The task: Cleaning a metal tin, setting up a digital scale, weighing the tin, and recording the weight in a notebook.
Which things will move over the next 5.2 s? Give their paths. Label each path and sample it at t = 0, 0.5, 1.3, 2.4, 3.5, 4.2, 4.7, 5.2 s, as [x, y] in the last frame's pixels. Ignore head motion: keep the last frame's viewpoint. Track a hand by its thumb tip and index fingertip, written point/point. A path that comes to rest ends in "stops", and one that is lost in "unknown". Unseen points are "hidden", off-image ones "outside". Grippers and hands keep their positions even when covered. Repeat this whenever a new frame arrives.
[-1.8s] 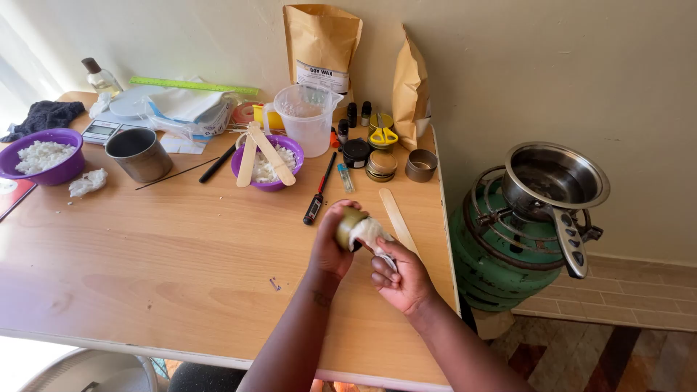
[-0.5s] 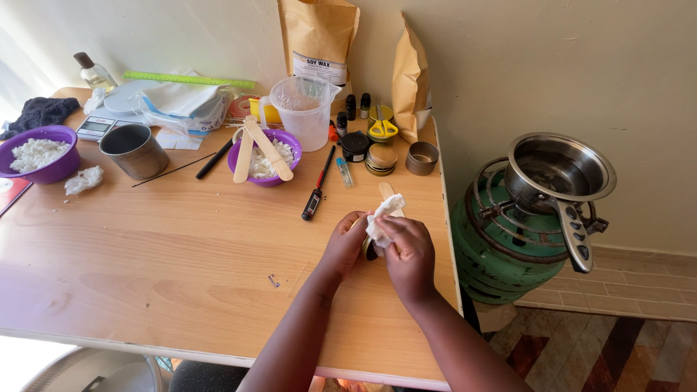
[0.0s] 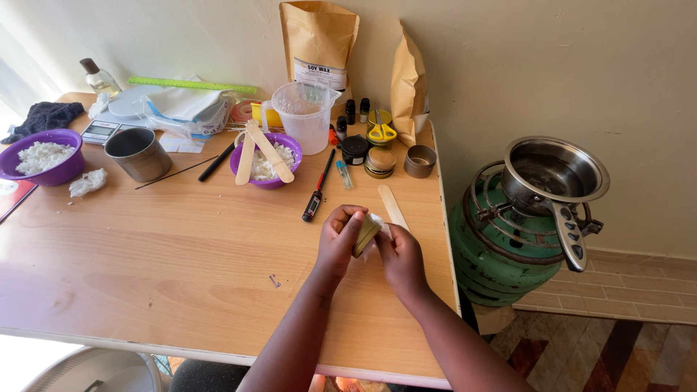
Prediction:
gold metal tin: [366, 234] [358, 234] [341, 217] [361, 230] [367, 233] [372, 237] [349, 225] [368, 234]
crumpled white tissue: [378, 226] [376, 230] [388, 235] [377, 233] hidden [375, 257] [411, 222] [375, 245]
left hand: [360, 213]/[366, 211] [339, 206]/[359, 209] [320, 201]/[329, 204] [350, 208]/[374, 212] [364, 209]/[371, 229] [357, 214]/[375, 216] [331, 206]/[361, 204] [352, 215]/[375, 217]
right hand: [380, 232]/[372, 231] [379, 234]/[376, 219] [386, 240]/[396, 224] [381, 240]/[384, 246] [369, 249]/[366, 254] [377, 255]/[372, 267] [414, 223]/[420, 211] [374, 240]/[369, 239]

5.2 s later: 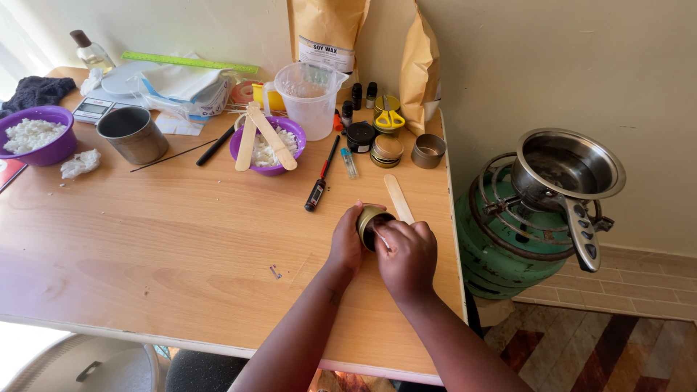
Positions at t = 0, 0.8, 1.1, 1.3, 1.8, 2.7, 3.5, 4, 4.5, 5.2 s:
gold metal tin: [374, 226] [370, 227] [375, 226] [377, 225] [369, 227] [340, 203] [342, 189] [372, 201] [377, 201] [416, 190]
crumpled white tissue: [382, 238] [380, 230] [377, 242] [376, 237] [374, 226] [400, 217] [377, 232] [375, 239] [375, 239] [376, 224]
left hand: [358, 206]/[382, 208] [358, 205]/[384, 209] [366, 208]/[388, 213] [365, 204]/[379, 211] [360, 206]/[383, 207] [318, 190]/[343, 177] [289, 200]/[337, 176] [301, 192]/[367, 176] [299, 189]/[366, 171] [369, 223]/[390, 214]
right hand: [381, 233]/[376, 232] [382, 232]/[380, 230] [379, 233]/[372, 233] [378, 240]/[370, 243] [389, 240]/[377, 228] [406, 223]/[407, 209] [389, 229]/[394, 213] [381, 227]/[382, 210] [382, 228]/[378, 219] [418, 217]/[419, 209]

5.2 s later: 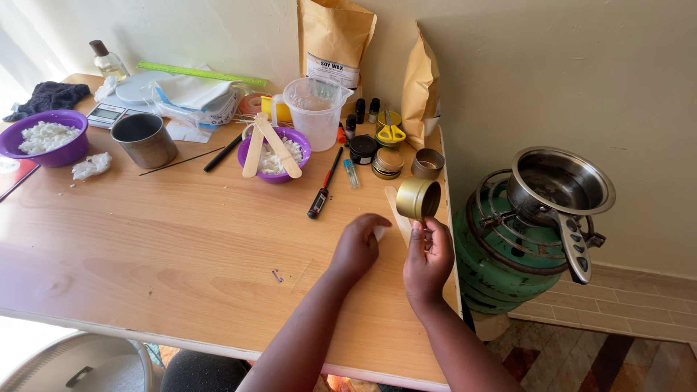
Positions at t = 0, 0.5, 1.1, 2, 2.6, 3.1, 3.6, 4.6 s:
gold metal tin: [418, 199] [412, 201] [587, 169] [550, 188] stops
crumpled white tissue: [379, 231] [358, 217] [352, 213] [360, 227] [293, 230] [277, 222] [241, 161] [122, 233]
left hand: [371, 231]/[392, 222] [362, 218]/[361, 199] [349, 213]/[358, 217] [349, 211]/[359, 213] [275, 240]/[290, 222] [167, 252]/[166, 244] [151, 249]/[150, 242] [114, 252]/[97, 239]
right hand: [419, 225]/[420, 217] [417, 227]/[418, 218] [611, 161]/[603, 164] [537, 161]/[528, 156] [294, 243]/[294, 227] [280, 228]/[286, 236] [249, 183]/[233, 162] [116, 232]/[117, 232]

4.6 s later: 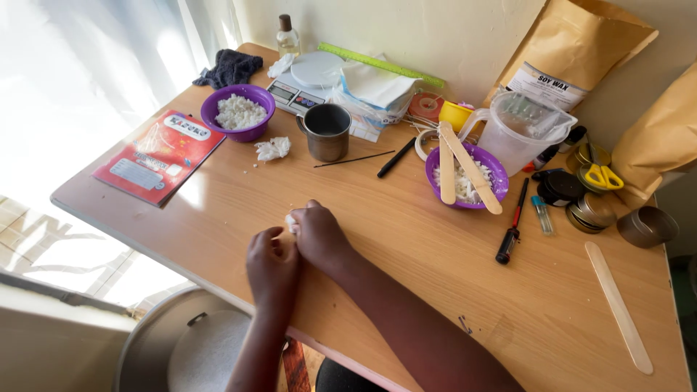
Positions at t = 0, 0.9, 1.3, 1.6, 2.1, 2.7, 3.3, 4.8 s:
crumpled white tissue: [292, 223] [246, 165] stops
dark navy cloth: [230, 68] [230, 68] [230, 68] [230, 68] [230, 61] [222, 26] [379, 163] [540, 346]
wooden craft stick: [619, 307] [619, 307] [619, 307] [619, 307] [619, 307] [619, 307] [619, 307] [614, 283]
left hand: [293, 246]/[280, 230] [245, 239]/[246, 237] [220, 123]/[214, 128] [216, 73]/[211, 75] [234, 81]/[203, 70] [200, 8]/outside [365, 175]/[365, 171] [557, 362]/[544, 339]
right hand: [296, 227]/[296, 225] [238, 163]/[253, 161] [284, 198]/[279, 207] [267, 213]/[273, 226] [260, 214]/[268, 228] [258, 220]/[263, 233] [430, 263]/[421, 240] [620, 328]/[633, 312]

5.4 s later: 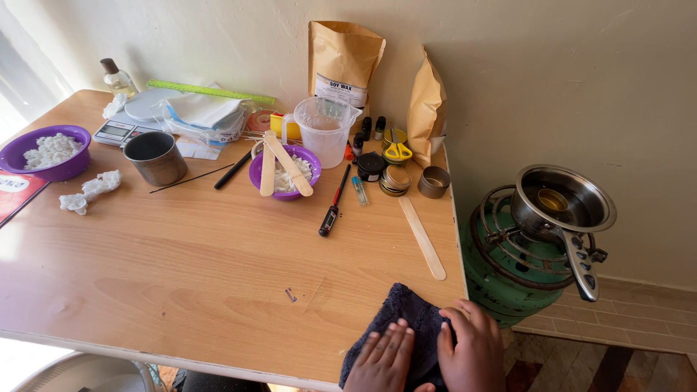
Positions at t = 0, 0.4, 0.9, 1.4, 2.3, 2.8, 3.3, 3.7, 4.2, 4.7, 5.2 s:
dark navy cloth: [405, 332] [392, 293] [377, 279] [379, 325] [369, 329] [383, 319] [428, 309] [401, 281] [356, 312] [425, 307] [289, 296]
wooden craft stick: [421, 237] [421, 237] [421, 237] [421, 237] [425, 225] [389, 214] stops
red and black thermometer: [334, 205] [334, 205] [334, 205] [334, 205] [334, 205] [334, 205] [334, 205] [334, 206] [337, 184] stops
left hand: [435, 387]/[415, 333] [396, 336]/[391, 283] [389, 331]/[376, 281] [348, 381]/[346, 367] [327, 333]/[318, 313] [376, 369]/[386, 342] [408, 385]/[416, 326] [328, 238]/[314, 224] [326, 210]/[319, 210] [280, 221]/[281, 232] [227, 211]/[229, 238]
right hand: [441, 326]/[438, 311] [374, 285]/[393, 260] [358, 288]/[356, 255] [426, 311]/[428, 285] [448, 260]/[447, 252] [425, 229]/[435, 208] [407, 323]/[423, 291] [369, 270]/[392, 239] [348, 356]/[331, 313] [402, 309]/[407, 267] [267, 308]/[266, 263]

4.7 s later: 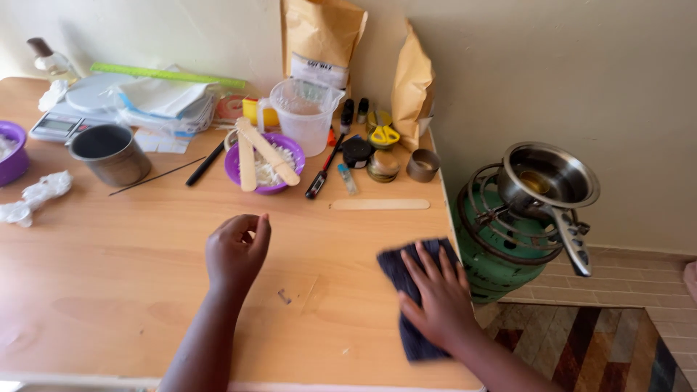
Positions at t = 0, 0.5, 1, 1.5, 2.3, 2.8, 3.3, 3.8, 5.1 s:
dark navy cloth: [423, 294] [281, 296] [424, 329] [369, 258] [412, 311] [366, 263] [374, 327] [414, 296] [376, 320]
left hand: [265, 216]/[267, 229] [203, 209]/[209, 239] [223, 209]/[214, 241] [226, 206]/[232, 228] [223, 207]/[215, 238] [221, 206]/[221, 230] [213, 206]/[208, 237] [224, 207]/[228, 233] [419, 340]/[381, 298]
right hand: [400, 298]/[402, 255] [258, 312]/[253, 264] [408, 361]/[400, 308] [339, 257]/[357, 222] [393, 342]/[390, 292] [335, 265]/[348, 224] [364, 374]/[351, 326] [394, 302]/[401, 259] [431, 321]/[411, 302]

